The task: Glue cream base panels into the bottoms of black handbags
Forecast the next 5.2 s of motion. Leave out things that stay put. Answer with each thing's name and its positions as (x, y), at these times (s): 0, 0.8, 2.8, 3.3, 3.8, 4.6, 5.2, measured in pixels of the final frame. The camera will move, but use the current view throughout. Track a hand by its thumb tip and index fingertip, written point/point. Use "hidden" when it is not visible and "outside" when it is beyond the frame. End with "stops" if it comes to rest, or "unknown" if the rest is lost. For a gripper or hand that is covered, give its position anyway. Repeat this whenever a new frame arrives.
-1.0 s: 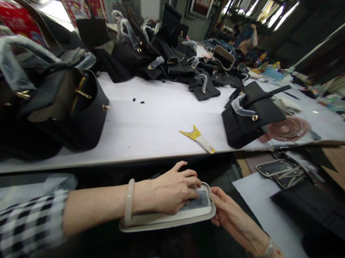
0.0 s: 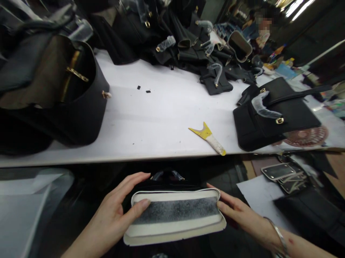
black handbag with cream base panel: (175, 214) (179, 213) (188, 210) (187, 212) (186, 210) (185, 214) (184, 204)
left hand: (147, 196)/(149, 176) (147, 202)/(151, 185) (196, 195)/(201, 191) (200, 202)/(207, 198) (203, 206)/(206, 199) (202, 213)/(202, 206) (152, 165)/(150, 176)

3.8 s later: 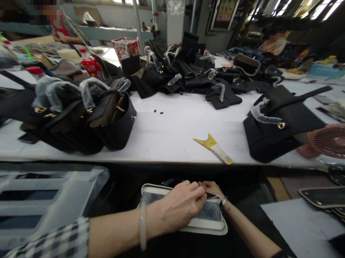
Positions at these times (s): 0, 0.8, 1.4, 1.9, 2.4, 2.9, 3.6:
black handbag with cream base panel: (183, 208) (182, 213) (186, 208) (187, 208) (185, 206) (171, 208) (167, 212)
left hand: (199, 206)/(203, 201) (197, 212)/(198, 207) (158, 167)/(157, 177) (170, 180)/(170, 181) (169, 184)/(170, 185) unknown

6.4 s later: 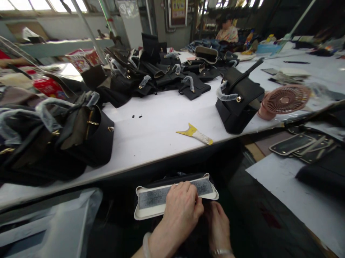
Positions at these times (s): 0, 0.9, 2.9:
black handbag with cream base panel: (176, 199) (175, 199) (168, 200)
left hand: (195, 196)/(195, 200) (186, 204)/(189, 209) unknown
right hand: (207, 199)/(202, 196) (195, 219)/(200, 206) (177, 212)/(169, 198)

